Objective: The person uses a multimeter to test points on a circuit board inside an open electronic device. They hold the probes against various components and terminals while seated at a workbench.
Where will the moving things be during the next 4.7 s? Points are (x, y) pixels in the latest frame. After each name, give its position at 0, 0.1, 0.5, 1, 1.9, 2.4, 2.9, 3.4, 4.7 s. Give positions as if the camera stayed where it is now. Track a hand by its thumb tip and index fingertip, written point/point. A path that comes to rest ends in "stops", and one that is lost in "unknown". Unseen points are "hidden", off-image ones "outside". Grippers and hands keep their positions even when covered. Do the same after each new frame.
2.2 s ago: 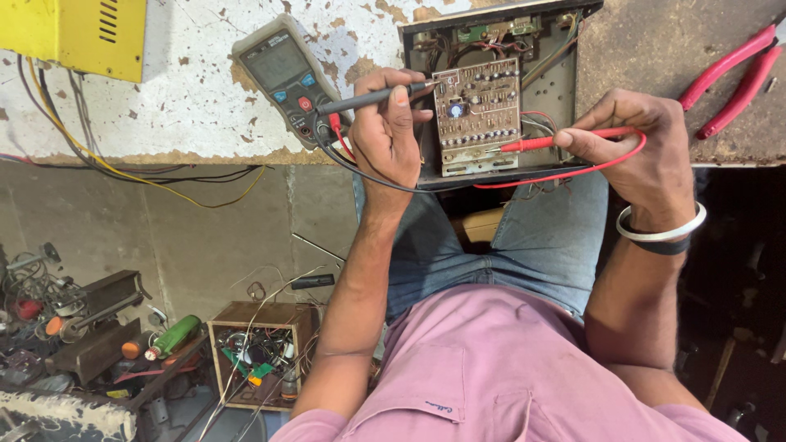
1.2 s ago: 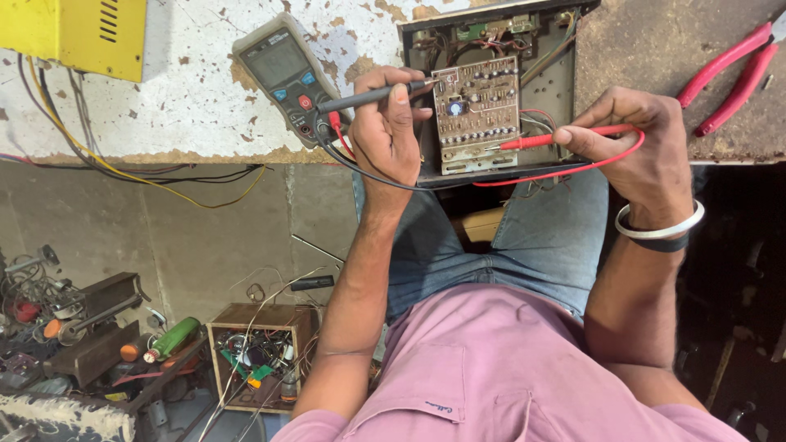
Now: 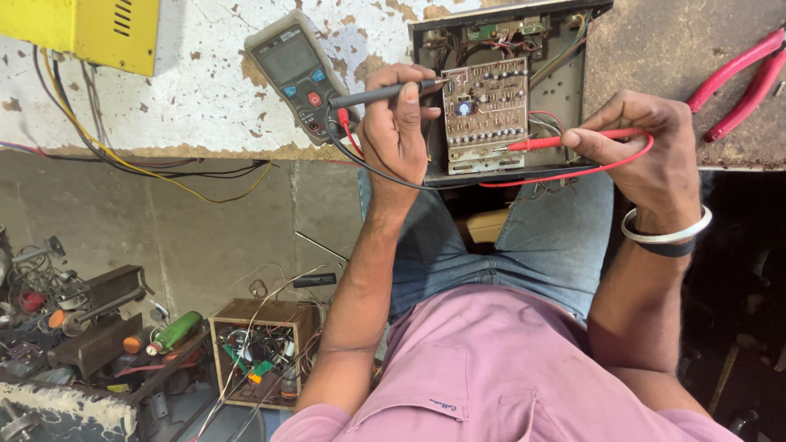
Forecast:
black multimeter probe: (382, 93) (382, 93) (386, 92) (390, 91) (394, 91) (394, 93) (394, 93) (392, 94) (648, 255)
red multimeter probe: (567, 140) (567, 140) (570, 141) (579, 137) (596, 149) (591, 140) (583, 139) (579, 140) (581, 148)
left hand: (409, 86)/(418, 75) (408, 87)/(419, 74) (410, 84)/(423, 75) (414, 84)/(424, 74) (419, 83)/(429, 74) (418, 86)/(427, 75) (419, 85)/(430, 76) (418, 86)/(429, 77) (594, 266)/(596, 219)
right hand: (564, 136)/(583, 140) (562, 137)/(583, 140) (564, 137)/(585, 133) (575, 135)/(594, 139) (630, 163)/(634, 125) (635, 143)/(636, 124) (619, 141)/(620, 120) (617, 140)/(624, 104) (639, 263)/(636, 232)

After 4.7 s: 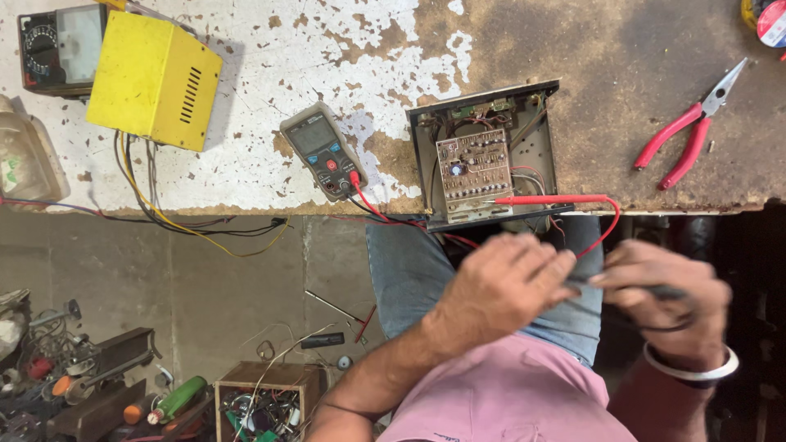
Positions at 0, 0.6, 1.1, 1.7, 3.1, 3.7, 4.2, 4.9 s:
black multimeter probe: (614, 285) (634, 212) (584, 176) (554, 179) (538, 176) (538, 168) (536, 168) (526, 176)
red multimeter probe: (547, 199) (543, 199) (540, 195) (528, 197) (520, 198) (525, 197) (526, 198) hidden
left hand: (571, 297)/(566, 256) (512, 209)/(491, 140) (514, 207)/(466, 126) (511, 204)/(465, 126) (514, 205)/(464, 126) (510, 206)/(463, 127) (509, 204)/(463, 127) (498, 195)/(470, 126)
right hand: (608, 293)/(604, 267) (674, 229)/(642, 215) (601, 178)/(581, 173) (557, 179)/(547, 177) (538, 166)/(529, 173) (536, 165)/(530, 165) (533, 159)/(527, 159) (501, 170)/(502, 153)

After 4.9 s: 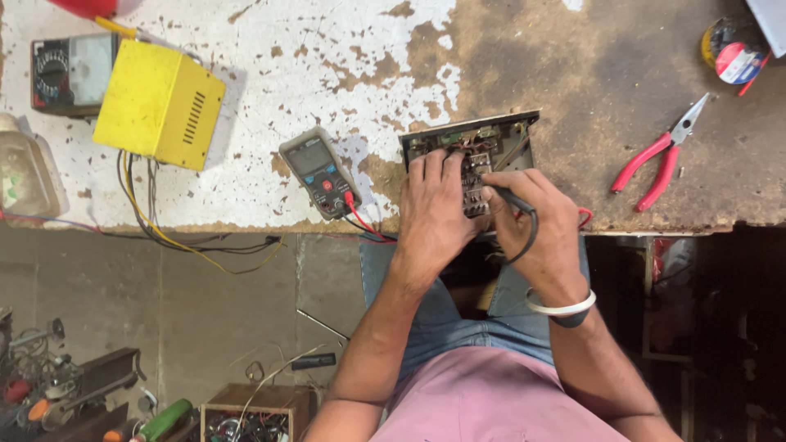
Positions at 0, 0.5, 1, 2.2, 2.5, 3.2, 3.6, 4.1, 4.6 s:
black multimeter probe: (511, 198) (511, 189) (520, 184) (517, 186) (513, 192) (507, 193) stops
right hand: (488, 192)/(489, 177) (487, 184)/(489, 175) (492, 174)/(499, 171) (489, 176)/(497, 171) (482, 182)/(491, 177) (477, 184)/(484, 176) stops

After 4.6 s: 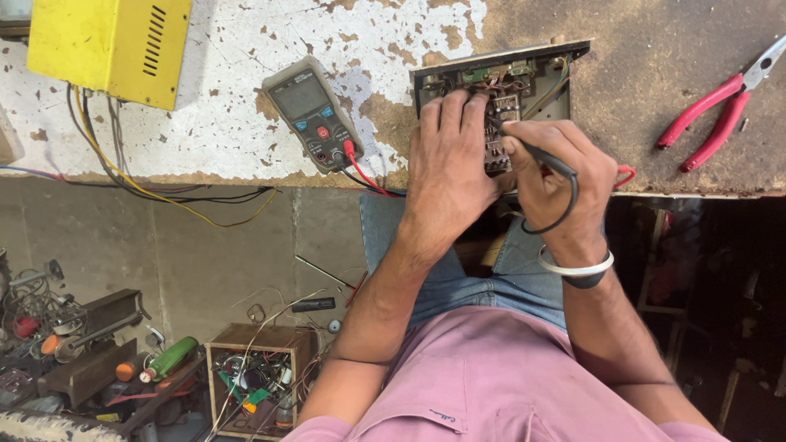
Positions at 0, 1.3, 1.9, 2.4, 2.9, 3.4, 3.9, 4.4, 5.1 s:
black multimeter probe: (540, 153) (539, 154) (547, 152) (571, 145) (572, 140) (569, 139) (581, 139) (588, 131) (579, 132)
left hand: (508, 177)/(479, 95) (499, 172)/(479, 93) (506, 175)/(479, 94) (521, 181)/(478, 95) (521, 180)/(478, 93) (518, 180)/(479, 95) (518, 181)/(479, 91) (525, 172)/(493, 88) (524, 171)/(493, 87)
right hand: (505, 138)/(513, 127) (502, 142)/(510, 133) (507, 136)/(514, 127) (537, 124)/(542, 142) (541, 119)/(550, 137) (540, 119)/(545, 136) (554, 117)/(560, 132) (559, 112)/(568, 124) (551, 116)/(560, 128)

